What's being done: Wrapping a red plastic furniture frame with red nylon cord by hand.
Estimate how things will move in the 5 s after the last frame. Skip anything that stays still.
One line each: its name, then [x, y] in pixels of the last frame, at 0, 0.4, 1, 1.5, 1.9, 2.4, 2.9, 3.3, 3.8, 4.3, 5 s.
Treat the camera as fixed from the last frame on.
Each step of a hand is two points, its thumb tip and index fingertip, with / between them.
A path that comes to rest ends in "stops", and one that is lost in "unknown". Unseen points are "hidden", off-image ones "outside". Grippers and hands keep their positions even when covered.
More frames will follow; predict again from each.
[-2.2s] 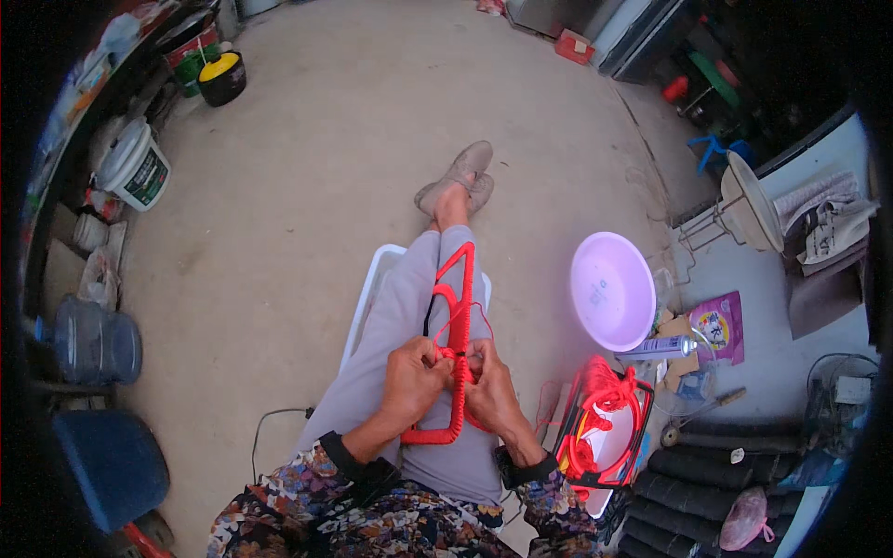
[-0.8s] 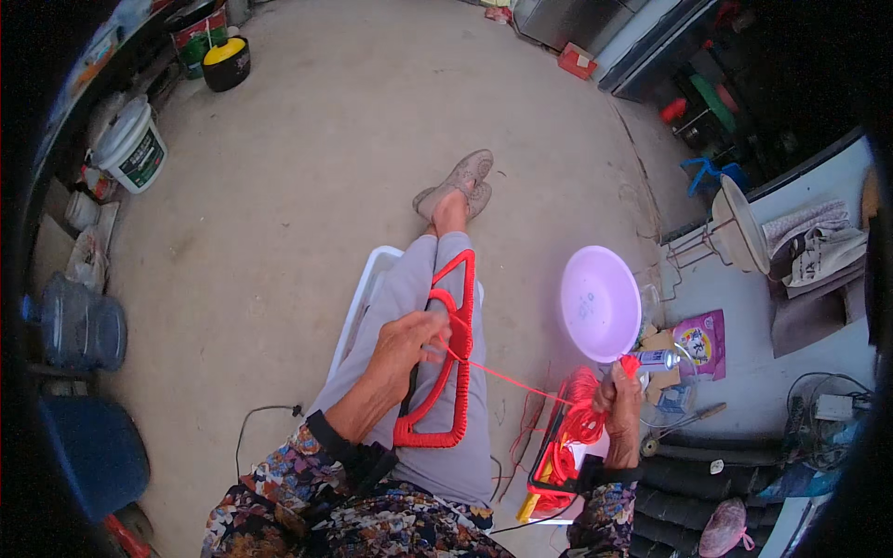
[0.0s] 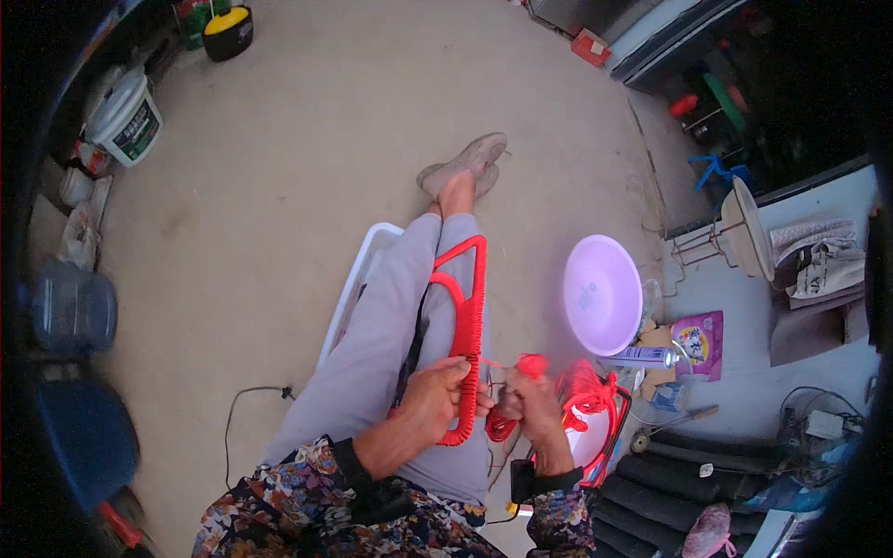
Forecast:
red plastic furniture frame: [460, 335] [466, 333] [467, 330] [466, 335] [465, 336] [462, 341] [460, 339] [458, 339] [459, 341] [455, 343] [561, 393]
red nylon cord bundle: [519, 388] [541, 397] [536, 410] [521, 378] [507, 372] [503, 375] [498, 333] [494, 327] [511, 354] [481, 403] [640, 483]
left hand: [462, 360]/[474, 365] [467, 363]/[489, 367] [468, 365]/[486, 374] [468, 365]/[486, 375] [467, 364]/[482, 377] [466, 364]/[478, 374] [467, 361]/[487, 372] [464, 365]/[486, 375] [463, 373]/[482, 382] [441, 403]/[448, 389] [625, 415]/[617, 435]
right hand: [509, 374]/[514, 386] [534, 390]/[544, 409] [532, 412]/[543, 424] [510, 358]/[509, 370] [482, 366]/[485, 379] [479, 367]/[482, 377] [478, 323]/[478, 340] [475, 322]/[476, 334] [493, 341]/[493, 359] [463, 403]/[468, 404] [624, 487]/[610, 480]

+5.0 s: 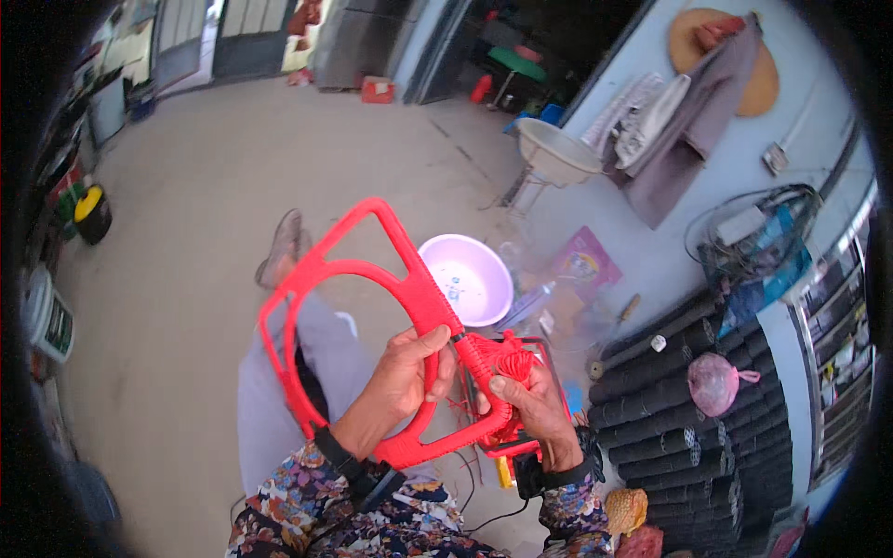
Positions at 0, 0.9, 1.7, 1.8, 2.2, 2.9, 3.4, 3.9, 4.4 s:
red plastic furniture frame: [374, 335] [313, 380] [308, 394] [308, 396] [304, 400] [310, 408] [309, 414] stops
red nylon cord bundle: [511, 371] [455, 420] [452, 427] [451, 425] [441, 438] [432, 424] [435, 438] [427, 421] [438, 427]
left hand: [437, 326]/[448, 345] [410, 383]/[401, 398] unknown
right hand: [494, 380]/[485, 384] [431, 424]/[425, 441] [435, 423]/[419, 435] [431, 421]/[416, 434] [417, 438]/[408, 452] [417, 427]/[407, 442] [418, 434]/[408, 454] [410, 425]/[402, 439] [420, 428]/[410, 440]

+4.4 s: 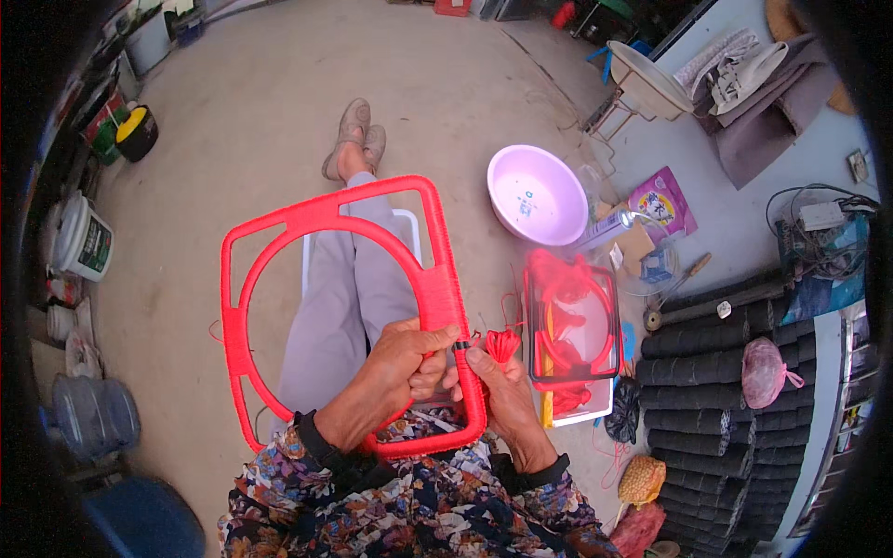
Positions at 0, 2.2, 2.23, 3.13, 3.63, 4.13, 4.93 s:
red plastic furniture frame: [346, 321] [355, 283] [356, 281] [420, 217] [447, 176] [387, 230] [368, 237]
red nylon cord bundle: [497, 349] [505, 359] [507, 358] [517, 330] [529, 296] [458, 316] [440, 318]
left hand: [452, 324]/[442, 346] [444, 303]/[436, 325] [445, 302]/[437, 322] [473, 276]/[459, 288] [479, 226]/[476, 241] [404, 279]/[416, 290] [390, 274]/[405, 282]
right hand: [477, 347]/[462, 359] [493, 333]/[480, 342] [498, 331]/[483, 338] [496, 317]/[485, 320] [502, 278]/[489, 281] [438, 304]/[429, 310] [417, 306]/[413, 320]

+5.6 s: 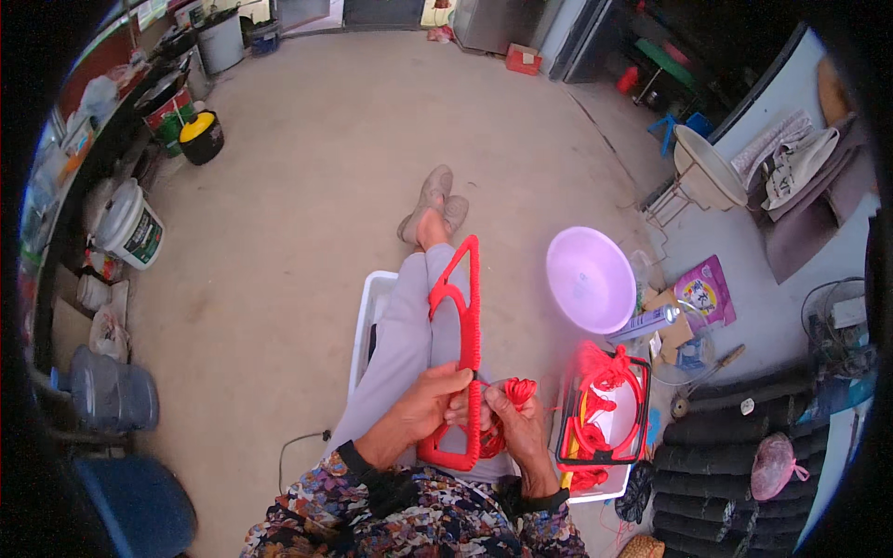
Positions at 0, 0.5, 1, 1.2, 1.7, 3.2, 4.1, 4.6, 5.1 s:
red plastic furniture frame: [458, 349] [431, 357] [431, 357] [431, 357] [439, 358] [430, 356] [417, 369] stops
red nylon cord bundle: [508, 407] [506, 416] [449, 345] [485, 346] [492, 420] [516, 406] [433, 379] [424, 381] [411, 384]
left hand: [467, 370]/[476, 383] [418, 378]/[424, 369] [455, 359]/[457, 329] [421, 354]/[425, 342] [429, 404]/[443, 406] [417, 412]/[437, 418] [408, 383]/[408, 372] [389, 388]/[393, 383] [385, 400]/[394, 393]
right hand: [494, 392]/[485, 400] [503, 393]/[496, 386] [468, 359]/[469, 279] [470, 363]/[475, 315] [473, 417]/[470, 422] [500, 404]/[501, 394] [444, 397]/[451, 374] [447, 390]/[449, 365] [435, 421]/[430, 414]

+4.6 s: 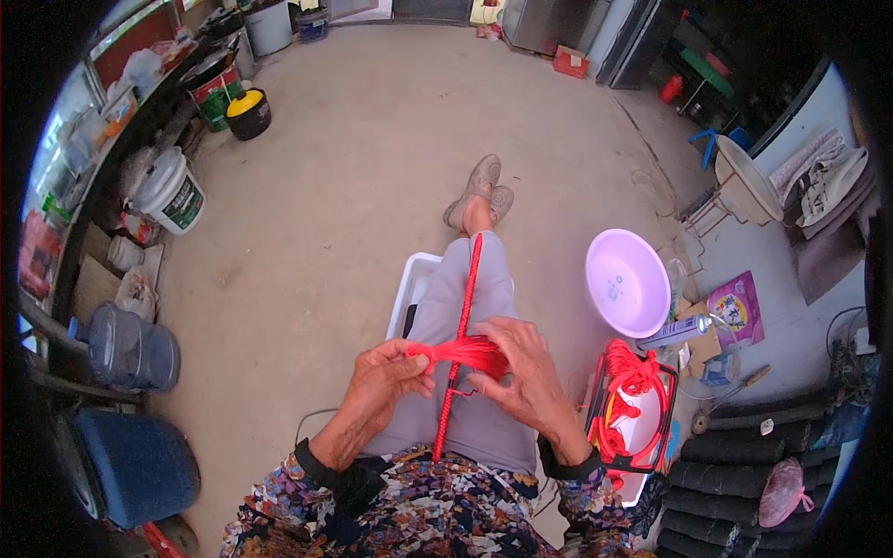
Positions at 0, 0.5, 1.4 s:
red nylon cord bundle: [460, 354] [446, 358] [750, 380]
left hand: [424, 359]/[428, 356] [418, 372]/[427, 367] [487, 445]/[503, 398]
right hand: [483, 364]/[488, 338] [465, 398]/[460, 391] [812, 299]/[804, 296]

